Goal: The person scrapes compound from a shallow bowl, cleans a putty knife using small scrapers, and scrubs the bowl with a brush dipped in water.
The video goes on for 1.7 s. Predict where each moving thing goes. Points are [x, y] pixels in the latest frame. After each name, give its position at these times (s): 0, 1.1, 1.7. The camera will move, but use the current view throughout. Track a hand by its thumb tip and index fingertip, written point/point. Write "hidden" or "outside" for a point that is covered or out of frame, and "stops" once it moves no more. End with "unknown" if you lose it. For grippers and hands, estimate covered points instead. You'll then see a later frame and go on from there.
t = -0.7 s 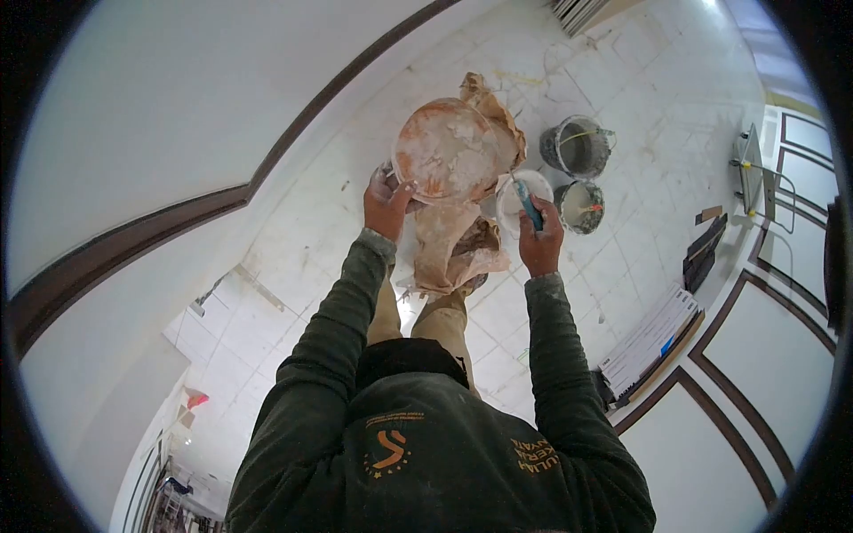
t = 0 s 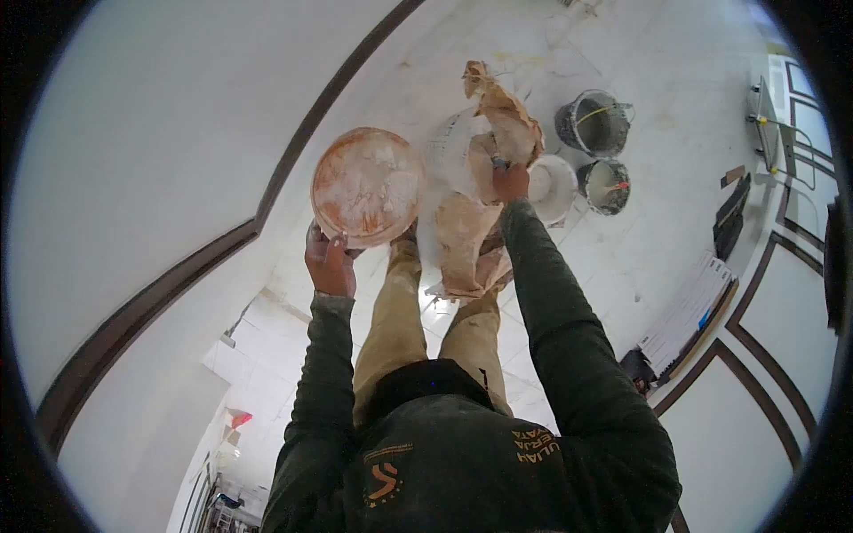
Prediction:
shallow orange bowl coated with white compound: [367, 187] [420, 190] [485, 196]
putty knife with blue handle: [497, 160] [532, 180] [567, 220]
left hand: [342, 234]/[333, 211] [389, 237]/[380, 212] [446, 242]/[434, 211]
right hand: [498, 169]/[504, 172] [540, 200]/[535, 199] [581, 254]/[576, 240]

